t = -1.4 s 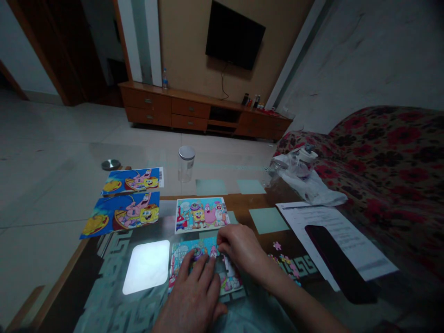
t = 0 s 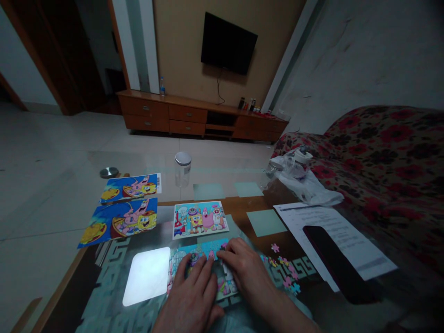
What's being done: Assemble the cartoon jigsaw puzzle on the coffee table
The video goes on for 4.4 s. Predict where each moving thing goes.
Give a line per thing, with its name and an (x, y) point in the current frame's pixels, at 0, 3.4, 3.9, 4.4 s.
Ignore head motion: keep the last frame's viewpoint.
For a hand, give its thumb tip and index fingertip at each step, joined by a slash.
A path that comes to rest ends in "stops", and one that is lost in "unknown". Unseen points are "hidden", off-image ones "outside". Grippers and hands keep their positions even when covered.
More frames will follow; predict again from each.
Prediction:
pink puzzle piece: hidden hidden (286, 276) (245, 256)
right hand: (224, 261)/(216, 264) (300, 292)/(293, 284) (289, 277)/(286, 283) (246, 255)/(240, 255)

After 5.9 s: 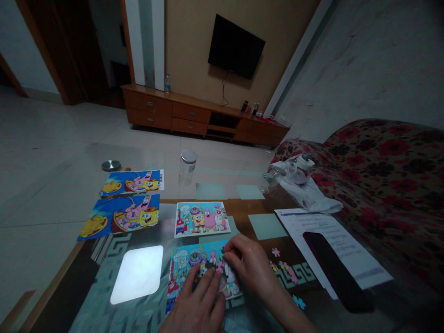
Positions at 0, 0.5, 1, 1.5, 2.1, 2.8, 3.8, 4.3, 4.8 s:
left hand: (233, 324)/(223, 295) (234, 327)/(224, 293) (228, 317)/(225, 291) (239, 327)/(227, 292) (233, 331)/(227, 291) (232, 327)/(224, 290) (227, 307)/(230, 275) (226, 319)/(225, 284) (226, 321)/(223, 290)
right hand: (229, 253)/(227, 257) (226, 263)/(224, 264) (231, 255)/(227, 259) (225, 259)/(224, 262) (227, 257)/(225, 261) (228, 259)/(225, 263) (295, 260)/(291, 265) (314, 272)/(306, 272) (280, 254)/(279, 254)

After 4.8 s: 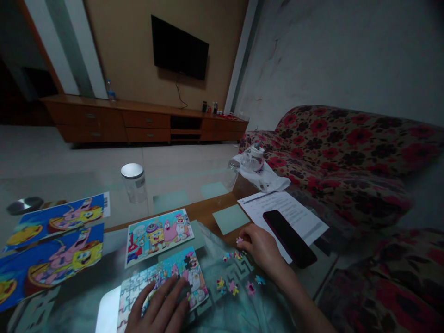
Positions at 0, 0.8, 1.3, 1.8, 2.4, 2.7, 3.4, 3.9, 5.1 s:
light pink puzzle piece: (239, 240) (235, 242) (231, 246) stops
blue puzzle piece: (260, 280) (260, 280) (260, 280) (258, 281) (214, 251) (188, 255) (189, 262) (188, 262) (207, 244)
right hand: (242, 241)/(241, 242) (238, 243)/(233, 244) (255, 254)/(246, 255) (270, 286)/(260, 280) (216, 251)/(211, 252) (193, 255)/(189, 258) (189, 256)/(185, 259) (188, 257)/(185, 259) (212, 244)/(207, 250)

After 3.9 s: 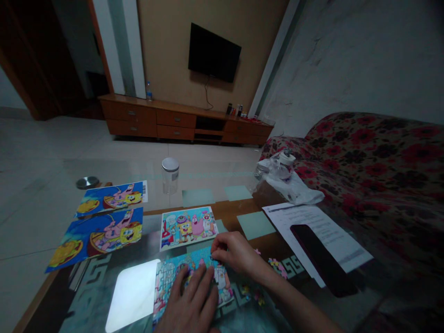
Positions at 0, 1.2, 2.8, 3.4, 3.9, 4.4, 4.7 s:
blue puzzle piece: (214, 260) (233, 246) (245, 256) stops
left hand: (223, 328)/(216, 290) (223, 318)/(219, 292) (205, 302)/(218, 296) (218, 329)/(217, 297) (217, 327)/(218, 297) (220, 323)/(219, 296) (226, 328)/(220, 298)
right hand: (215, 255)/(212, 256) (238, 247)/(233, 252) (270, 267)/(264, 264) (271, 279)/(264, 282) (250, 294)/(241, 289) (255, 288)/(250, 283) (258, 294)/(249, 285)

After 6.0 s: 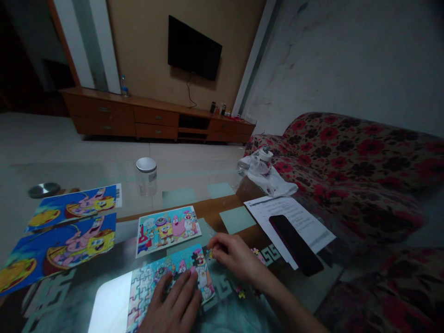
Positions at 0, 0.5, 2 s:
yellow and blue puzzle piece: (210, 253) (195, 260) (231, 274)
right hand: (215, 253)/(207, 252) (198, 256)/(192, 259) (276, 262)/(270, 265)

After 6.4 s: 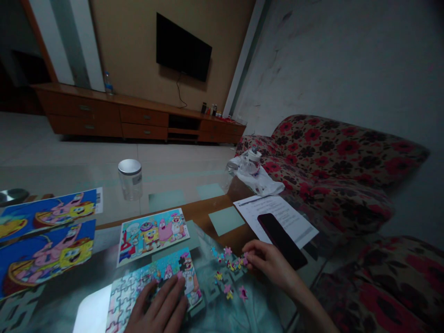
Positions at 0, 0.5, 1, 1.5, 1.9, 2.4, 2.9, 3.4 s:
yellow patterned puzzle piece: (239, 263) (239, 263) (239, 263) (238, 266) (237, 266) (202, 253) (186, 261) (183, 263)
left hand: (176, 314)/(184, 300) (180, 324)/(184, 302) (172, 313)/(186, 301) (175, 315)/(186, 301) (175, 314)/(185, 298) (175, 317)/(186, 300) (179, 316)/(185, 299) outside/(185, 299)
right hand: (246, 256)/(243, 255) (252, 262)/(251, 263) (251, 260)/(247, 263) (247, 267)/(238, 267) (247, 266)/(240, 267) (203, 253)/(202, 254) (186, 253)/(184, 261) (184, 258)/(181, 262)

